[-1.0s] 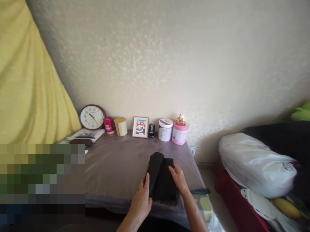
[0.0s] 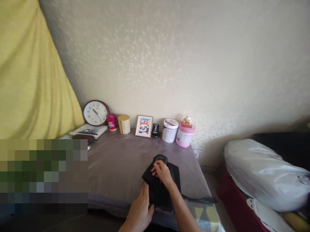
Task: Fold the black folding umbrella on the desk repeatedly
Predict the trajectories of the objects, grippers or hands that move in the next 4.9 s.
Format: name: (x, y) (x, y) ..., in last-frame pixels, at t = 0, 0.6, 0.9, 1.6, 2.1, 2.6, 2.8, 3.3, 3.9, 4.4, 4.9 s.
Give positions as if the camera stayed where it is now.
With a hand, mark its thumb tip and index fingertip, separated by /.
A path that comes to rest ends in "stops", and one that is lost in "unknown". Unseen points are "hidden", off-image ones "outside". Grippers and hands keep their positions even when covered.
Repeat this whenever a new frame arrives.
left hand: (149, 205)/(148, 182) (152, 198)/(153, 196) (155, 196)/(158, 185) (152, 199)/(154, 180) (152, 200)/(152, 180) (154, 197)/(152, 179) (154, 202)/(151, 179) (148, 207)/(151, 179) (148, 208)/(151, 180) (149, 207)/(150, 181) (149, 206)/(149, 176)
right hand: (154, 164)/(154, 164) (154, 168)/(152, 165) (154, 168)/(151, 166) (152, 173)/(148, 175) (159, 157)/(155, 156) (181, 172)/(178, 173) (179, 173)/(177, 176) (174, 174)/(174, 175) (159, 164)/(160, 160) (154, 166)/(154, 163) (153, 168)/(150, 168)

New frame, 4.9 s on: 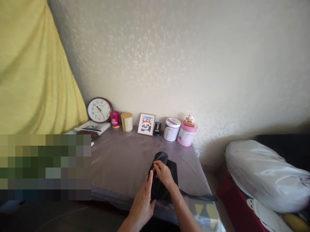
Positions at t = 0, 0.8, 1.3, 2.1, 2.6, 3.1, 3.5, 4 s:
left hand: (150, 200)/(151, 172) (149, 201)/(150, 180) (148, 201)/(150, 180) (150, 199)/(151, 178) (150, 199)/(151, 179) (149, 198)/(150, 178) stops
right hand: (155, 164)/(152, 164) (159, 158)/(156, 156) (156, 168)/(151, 165) (177, 168)/(175, 168) (164, 166)/(166, 161) (157, 165)/(158, 160) (157, 167)/(153, 165) (175, 171)/(174, 166)

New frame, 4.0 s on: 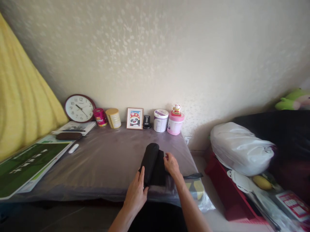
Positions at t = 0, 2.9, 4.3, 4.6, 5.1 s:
black folding umbrella: (152, 165) (152, 171) (157, 164) (160, 161) (161, 164)
right hand: (165, 158)/(164, 154) (156, 157)/(163, 152) (162, 155)/(167, 149) (165, 155)/(167, 150) (163, 157)/(164, 152)

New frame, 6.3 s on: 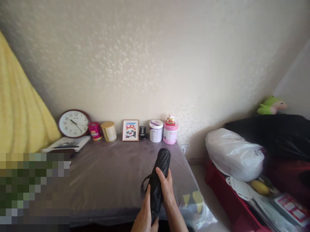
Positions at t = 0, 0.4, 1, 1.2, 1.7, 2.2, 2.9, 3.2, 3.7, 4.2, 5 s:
black folding umbrella: (158, 180) (157, 181) (158, 180) (158, 181) (156, 180) (154, 178) (152, 180) (152, 179) (150, 183) (149, 184) (150, 181)
left hand: (157, 217)/(149, 186) (156, 217)/(149, 190) (153, 217)/(148, 186) (155, 217)/(147, 185) (149, 217)/(145, 184) (149, 197)/(148, 176) (147, 199)/(151, 182) (147, 200)/(152, 184) (145, 205)/(145, 183) (142, 210)/(142, 184) (136, 206)/(139, 183)
right hand: (159, 169)/(160, 166) (157, 169)/(159, 167) (157, 169)/(159, 167) (159, 170)/(158, 168) (155, 172)/(157, 169) (156, 175)/(161, 167) (157, 183)/(157, 183) (153, 179)/(153, 179) (153, 171)/(153, 169) (153, 173)/(150, 170) (168, 174)/(167, 172)

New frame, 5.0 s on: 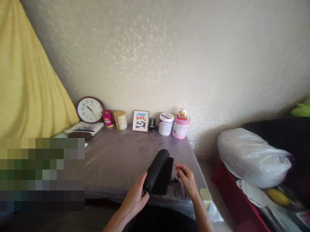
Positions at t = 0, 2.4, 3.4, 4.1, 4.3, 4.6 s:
black folding umbrella: (157, 171) (160, 161) (168, 171) (169, 173) stops
left hand: (144, 192)/(147, 172) (155, 183)/(152, 183) (155, 191)/(154, 170) (153, 202)/(160, 178) (153, 201)/(158, 179) (156, 194)/(159, 179)

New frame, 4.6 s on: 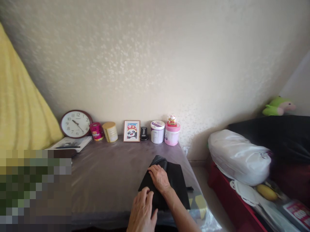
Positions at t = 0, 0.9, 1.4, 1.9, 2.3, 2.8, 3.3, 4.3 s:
left hand: (150, 210)/(152, 192) (149, 219)/(155, 187) (148, 217)/(154, 187) (148, 212)/(154, 185) (149, 215)/(154, 185) (150, 212)/(154, 191) (150, 207)/(151, 192) (149, 211)/(154, 184)
right hand: (150, 171)/(147, 171) (158, 157)/(156, 156) (157, 160)/(155, 159) (181, 173)/(181, 173) (169, 169)/(167, 169) (153, 168)/(154, 167) (149, 171)/(146, 171) (152, 162)/(150, 163)

